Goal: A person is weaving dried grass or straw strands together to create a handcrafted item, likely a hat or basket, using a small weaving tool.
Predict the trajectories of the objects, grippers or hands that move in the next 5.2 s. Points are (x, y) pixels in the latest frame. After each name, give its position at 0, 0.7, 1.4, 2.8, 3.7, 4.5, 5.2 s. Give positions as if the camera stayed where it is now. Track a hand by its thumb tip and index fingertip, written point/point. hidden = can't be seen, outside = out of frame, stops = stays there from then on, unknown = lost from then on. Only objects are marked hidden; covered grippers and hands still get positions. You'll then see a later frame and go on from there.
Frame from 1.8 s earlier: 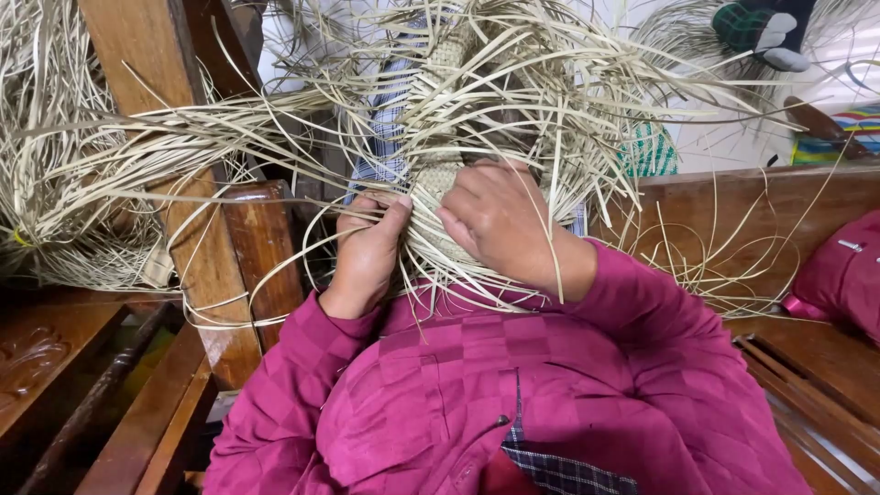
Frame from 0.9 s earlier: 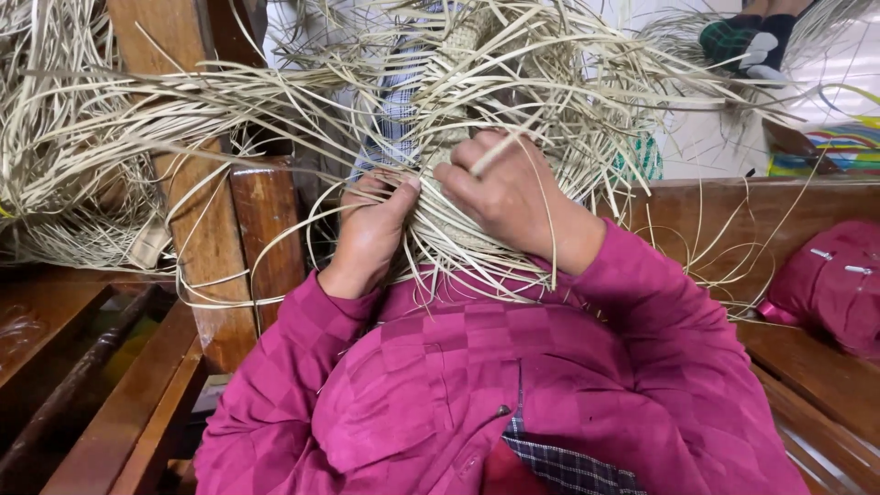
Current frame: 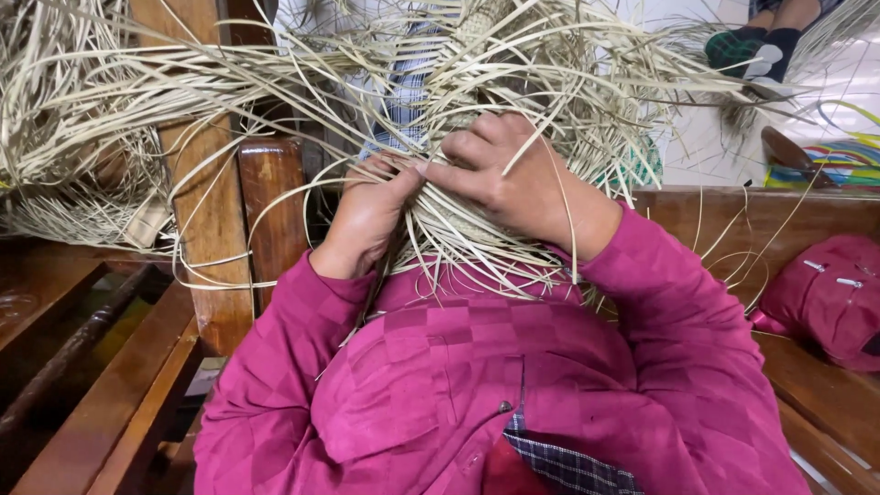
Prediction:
partly woven straw basket: (492, 121) (503, 114) (503, 115) (502, 109) (498, 100) (500, 112) (493, 116)
left hand: (446, 155)/(440, 157) (420, 163)/(419, 167) (440, 159)/(435, 155) (425, 149)/(423, 157) (426, 153)/(411, 151) (423, 140)/(415, 145) (422, 171)/(413, 167)
right hand: (441, 178)/(432, 171) (477, 151)/(466, 138) (453, 166)/(458, 164) (441, 172)/(443, 171) (440, 130)/(428, 134) (449, 183)/(467, 177) (445, 181)/(463, 181)

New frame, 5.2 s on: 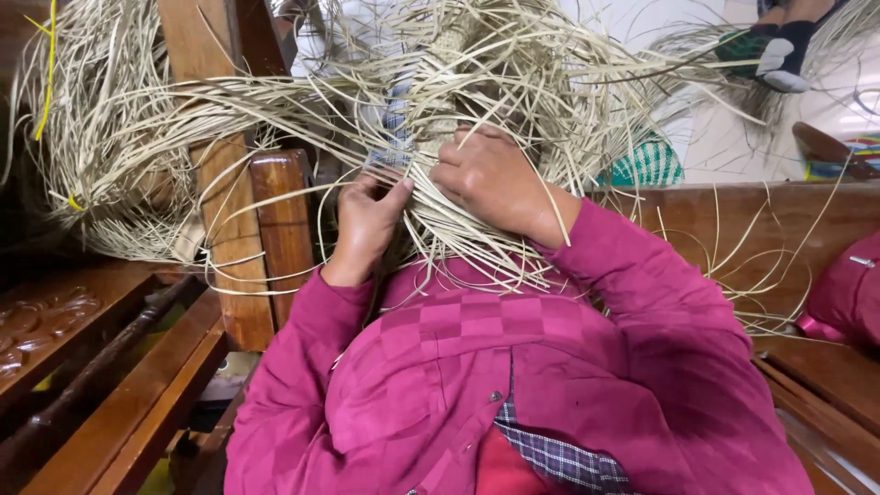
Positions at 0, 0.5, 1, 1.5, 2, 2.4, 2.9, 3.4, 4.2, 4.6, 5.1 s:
left hand: (415, 179)/(409, 176) (409, 177)/(406, 169) (407, 176)/(413, 174) (409, 166)/(411, 174) (410, 166)/(416, 170) (416, 170)/(420, 170) (409, 186)/(401, 193) (395, 192)/(394, 201) (408, 183)/(403, 187) (405, 178)/(405, 181) (353, 142)/(378, 156)
right hand: (434, 184)/(450, 183) (405, 165)/(416, 168) (417, 184)/(416, 182) (394, 167)/(401, 164) (419, 171)/(422, 174) (386, 171)/(384, 154) (419, 186)/(428, 176) (392, 192)/(396, 187) (397, 174)/(409, 174) (396, 197)/(416, 183) (423, 222)/(448, 209)

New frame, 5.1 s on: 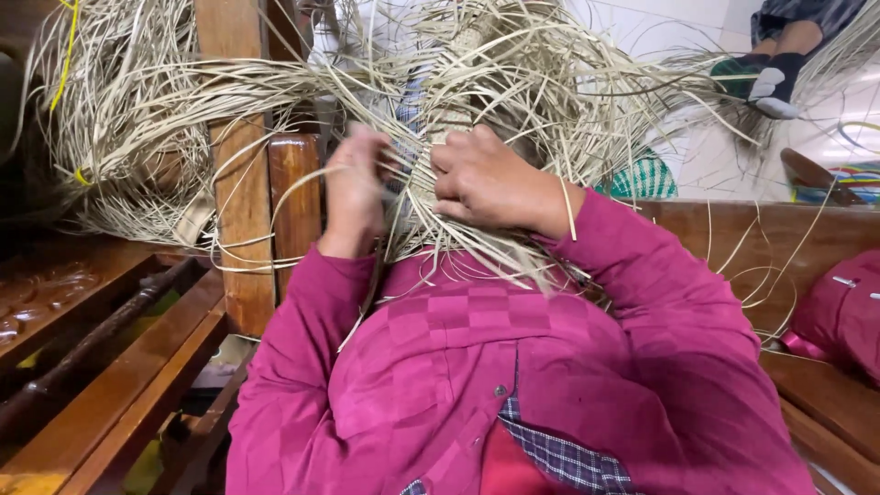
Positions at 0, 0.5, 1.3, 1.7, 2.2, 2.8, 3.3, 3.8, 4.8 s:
partly woven straw basket: (487, 118) (484, 119) (480, 123) (482, 121) (487, 117) (491, 121) (495, 130) (495, 135) (521, 143)
left hand: (366, 127)/(389, 143) (405, 187)/(402, 185) (403, 190)/(409, 187) (398, 184)/(403, 185) (410, 183)/(407, 185) (407, 182)/(408, 189) (412, 162)/(407, 180) (386, 170)/(377, 185) (464, 191)/(470, 193)
right hand: (430, 209)/(455, 198) (420, 180)/(448, 179) (408, 197)/(420, 194) (398, 199)/(407, 190) (400, 179)/(407, 170) (389, 163)/(388, 150) (430, 179)/(455, 159) (436, 201)/(464, 171) (618, 212)/(612, 219)

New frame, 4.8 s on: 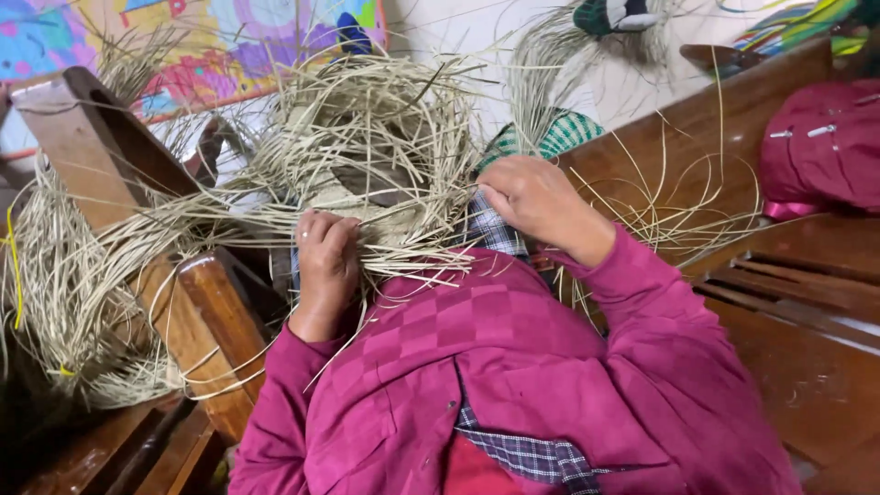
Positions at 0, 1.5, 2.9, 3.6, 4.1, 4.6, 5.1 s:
partly woven straw basket: (378, 168) (354, 186) (339, 180) (339, 184) (349, 169) (354, 169) (361, 167)
left hand: (353, 228)/(359, 228) (377, 255)/(379, 231) (305, 338)/(303, 344) (325, 288)/(306, 273) (301, 287)/(285, 269) (308, 242)/(313, 246) (309, 240)/(315, 246)
right hand: (481, 183)/(483, 190) (413, 211)/(387, 221) (329, 207)/(324, 211) (307, 227)/(323, 236) (303, 230)/(308, 243) (310, 168)/(322, 187) outside

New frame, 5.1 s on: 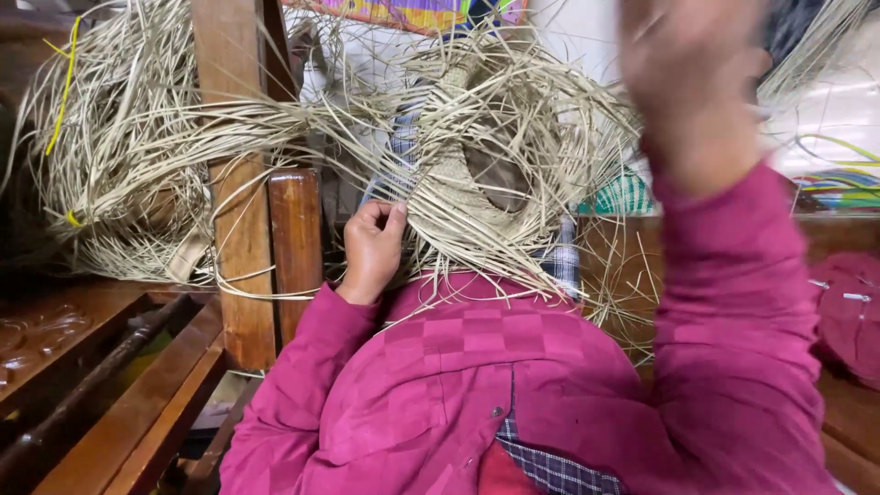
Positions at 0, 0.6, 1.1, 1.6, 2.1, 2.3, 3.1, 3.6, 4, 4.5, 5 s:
right hand: outside (418, 196)/(417, 195) (421, 197)/(418, 192) (400, 201)/(410, 193) (415, 210)/(419, 204) (418, 214)/(422, 211) (423, 210)/(432, 217) (455, 239)/(463, 240) (421, 216)/(434, 210) (415, 211)/(434, 203) (416, 205)/(430, 202)

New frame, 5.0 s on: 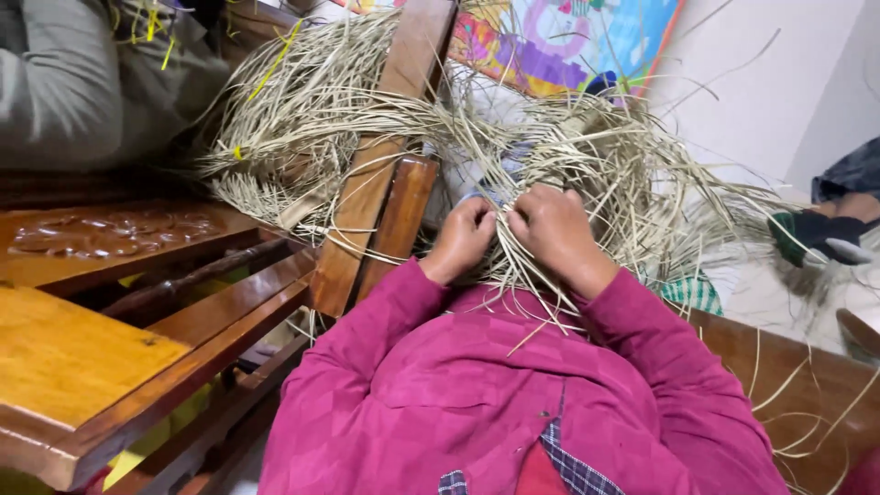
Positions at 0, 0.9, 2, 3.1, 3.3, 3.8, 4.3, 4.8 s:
left hand: (494, 213)/(495, 213) (491, 214)/(493, 219) (484, 221)/(483, 217) (491, 215)/(488, 219) (499, 207)/(494, 209) (515, 198)/(494, 200) (527, 192)/(516, 194) (526, 191)/(520, 191)
right hand: (509, 213)/(521, 216) (517, 223)/(519, 203) (489, 200)/(491, 203) (494, 179)/(491, 166) (515, 230)/(527, 212) (546, 215)/(555, 203) (534, 219)/(547, 220) (546, 207)/(555, 193)

